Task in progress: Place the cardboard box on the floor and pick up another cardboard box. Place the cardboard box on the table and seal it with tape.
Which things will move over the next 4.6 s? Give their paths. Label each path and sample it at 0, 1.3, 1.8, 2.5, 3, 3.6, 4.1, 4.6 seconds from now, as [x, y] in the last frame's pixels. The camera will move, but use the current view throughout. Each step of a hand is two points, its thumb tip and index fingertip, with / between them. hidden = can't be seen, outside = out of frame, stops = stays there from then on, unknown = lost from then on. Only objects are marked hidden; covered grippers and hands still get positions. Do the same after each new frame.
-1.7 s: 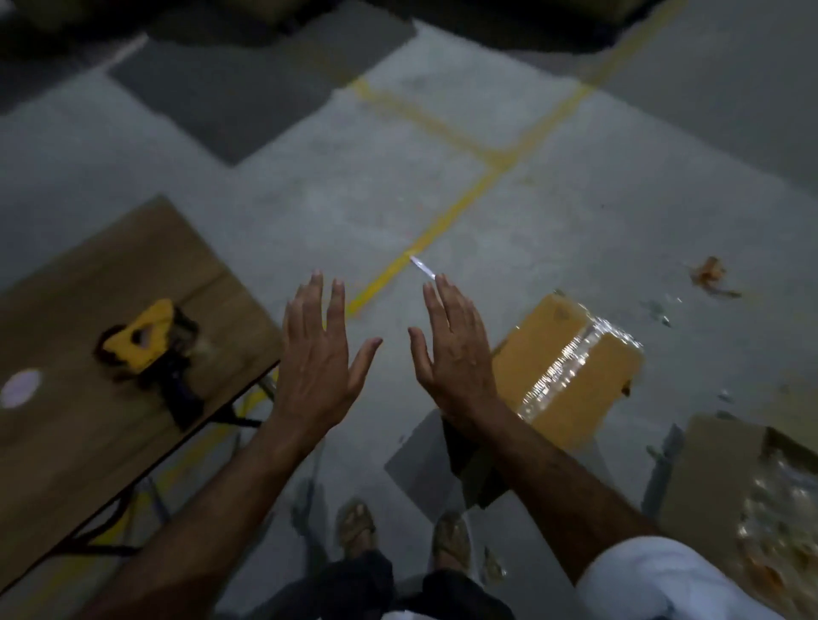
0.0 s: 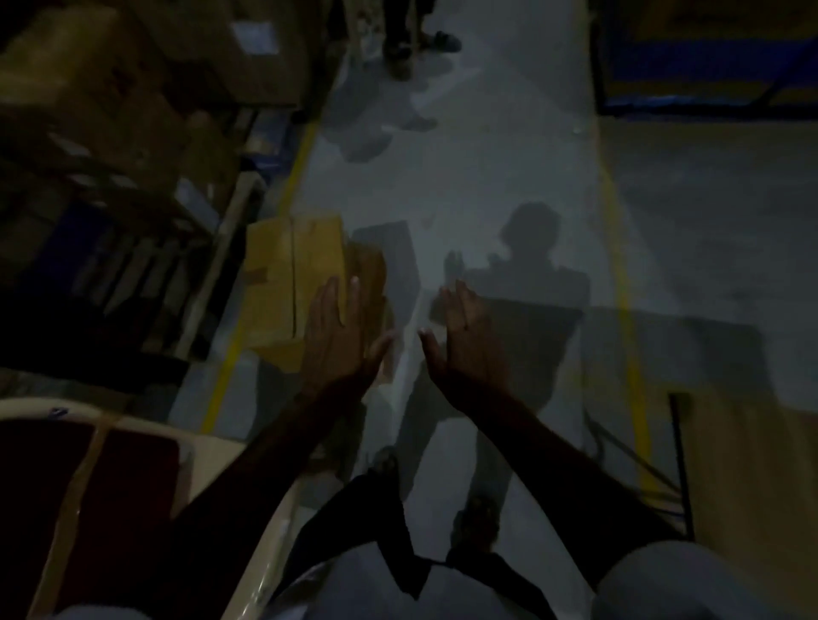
brown cardboard box with torn flaps: [297, 288] [299, 233] [506, 225] outside outside outside stops
left hand: [392, 324]/[351, 284] [287, 245]/[257, 251] [476, 208]/[424, 178] outside outside unknown
right hand: [423, 328]/[448, 290] [314, 240]/[363, 217] [538, 241]/[656, 224] unknown

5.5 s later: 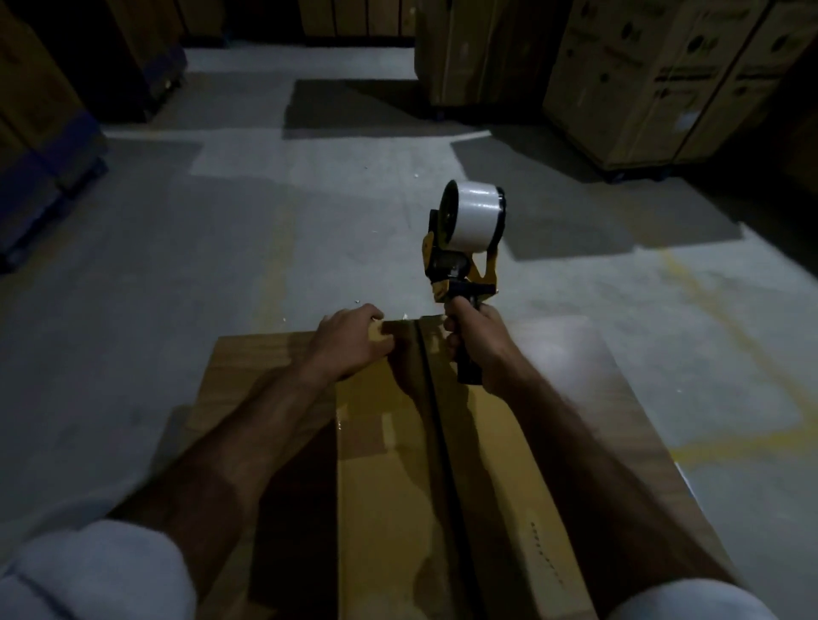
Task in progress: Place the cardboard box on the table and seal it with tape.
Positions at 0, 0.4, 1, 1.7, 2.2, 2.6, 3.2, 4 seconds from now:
brown cardboard box with torn flaps: [441, 473] [444, 468] [444, 468] [445, 478] [452, 478] [452, 479] [449, 492] [438, 494]
yellow and black tape dispenser: [463, 262] [433, 285] [433, 301] [435, 311] [441, 359] [441, 364] [457, 402] [479, 496]
left hand: [396, 338]/[380, 314] [401, 313]/[405, 299] [398, 318]/[404, 331] [403, 337]/[409, 337] [402, 333]/[417, 328] [423, 337]/[397, 355] [420, 356]/[436, 343] [423, 424]/[444, 382]
right hand: [448, 310]/[454, 319] [421, 324]/[421, 341] [422, 339]/[422, 354] [422, 351]/[419, 371] [422, 406]/[413, 433] [419, 409]/[418, 438] [436, 462]/[436, 489] [463, 587]/[452, 595]

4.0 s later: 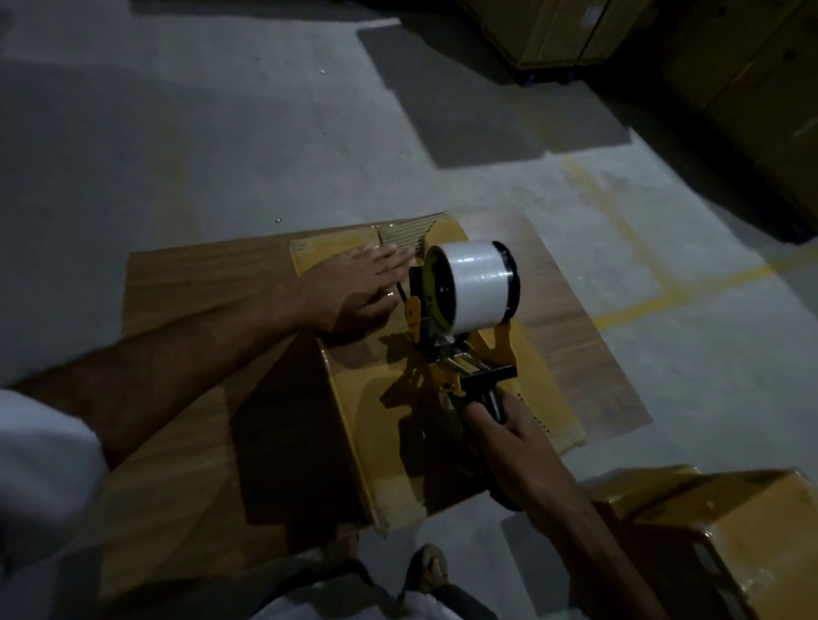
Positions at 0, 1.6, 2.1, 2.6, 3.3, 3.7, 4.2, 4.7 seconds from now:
brown cardboard box with torn flaps: [415, 358] hidden [423, 318] [433, 327] [441, 314] [446, 310] [444, 309] [435, 296]
yellow and black tape dispenser: [467, 335] [507, 374] [550, 432] [550, 461] [540, 454] [535, 458] [523, 486] [576, 369]
right hand: [462, 405]/[454, 413] [497, 433]/[513, 451] [541, 498]/[552, 521] [531, 505]/[537, 519] [524, 497]/[531, 517] [538, 507]/[535, 516] [509, 541]/[531, 562] [558, 414]/[568, 417]

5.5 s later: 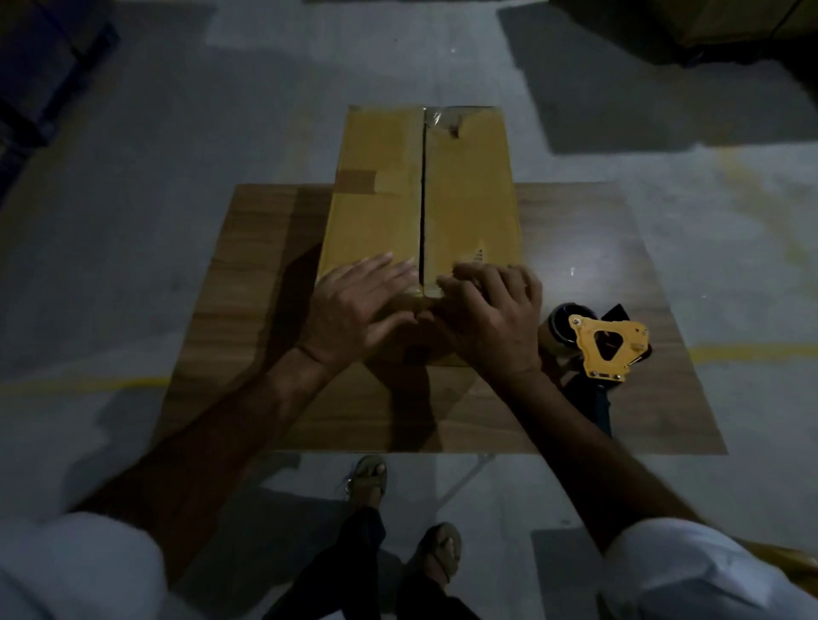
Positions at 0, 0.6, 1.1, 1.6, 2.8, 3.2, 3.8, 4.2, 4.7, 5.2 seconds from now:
brown cardboard box with torn flaps: [422, 224] [423, 227] [422, 225] [421, 223] [417, 211] [419, 208] [433, 193] [432, 199] [432, 205] [427, 208]
left hand: [411, 308]/[410, 268] [411, 295]/[406, 270] [413, 309]/[394, 277] [404, 329]/[389, 279] [396, 229]/[424, 205] [415, 208]/[422, 164] [437, 200]/[454, 166] [422, 154]/[423, 115] [379, 204]/[351, 166] [335, 225]/[357, 194]
right hand: [431, 303]/[455, 277] [436, 306]/[459, 277] [431, 302]/[459, 281] [431, 317]/[457, 285] [331, 283]/[411, 229] [400, 310]/[419, 248] [360, 267]/[458, 201] [400, 279]/[464, 198] [388, 280]/[421, 179] [320, 232]/[357, 194]

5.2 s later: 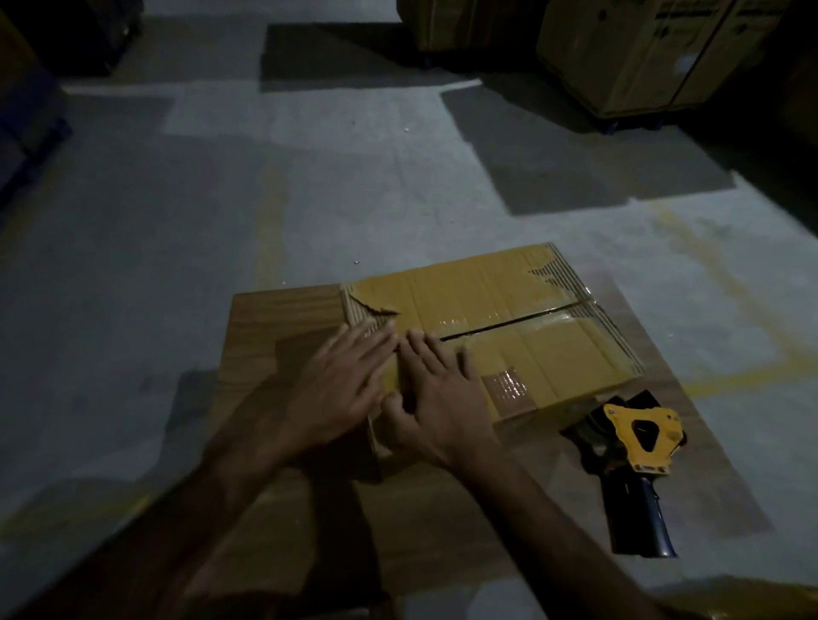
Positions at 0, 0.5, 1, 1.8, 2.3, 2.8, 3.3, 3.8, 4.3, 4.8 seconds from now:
brown cardboard box with torn flaps: [479, 345] [475, 343] [489, 338] [493, 335] [490, 334] [490, 340] [474, 339] [429, 379] [431, 390] [454, 406]
left hand: [386, 369]/[400, 330] [399, 395]/[413, 348] [459, 426]/[474, 374] [468, 426]/[468, 384] [457, 433]/[471, 386] [447, 455]/[483, 382] [443, 455]/[504, 386] [598, 486]/[571, 382] [622, 458]/[598, 362] [653, 407]/[618, 374]
right hand: [381, 387]/[401, 331] [436, 467]/[434, 361] [481, 422]/[485, 364] [490, 414]/[518, 399] [491, 428]/[516, 401] [493, 440]/[534, 406] [538, 374]/[540, 358] [559, 356]/[534, 337] [600, 380]/[600, 358] [620, 481]/[675, 485]

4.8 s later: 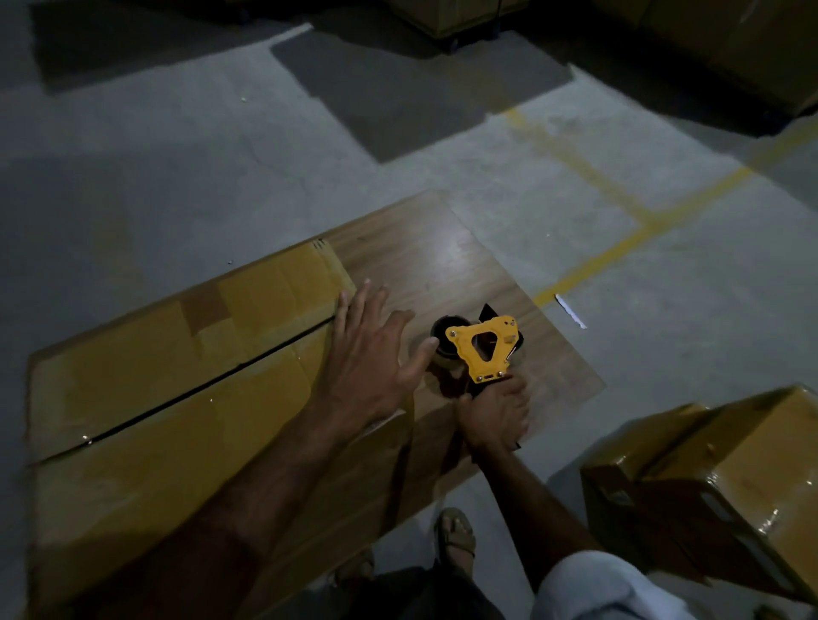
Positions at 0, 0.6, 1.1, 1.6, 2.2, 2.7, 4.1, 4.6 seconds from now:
brown cardboard box with torn flaps: [204, 415] [204, 415] [204, 415] [204, 415] [204, 415] [230, 388] stops
yellow and black tape dispenser: [482, 349] [434, 240] [343, 241] [319, 256] [339, 257] [334, 183] [337, 214] [338, 212]
left hand: [430, 334]/[410, 309] [348, 283]/[340, 250] [232, 195]/[251, 161] [256, 110]/[307, 157] [276, 109]/[333, 151] [288, 245]/[274, 228] [307, 236]/[296, 250] [310, 235]/[300, 251]
right hand: [467, 401]/[513, 385] [427, 297]/[429, 311] [343, 300]/[338, 311] [325, 332]/[322, 340] [343, 326]/[339, 332] [333, 244]/[333, 256] [334, 268]/[334, 286] [328, 266]/[324, 282]

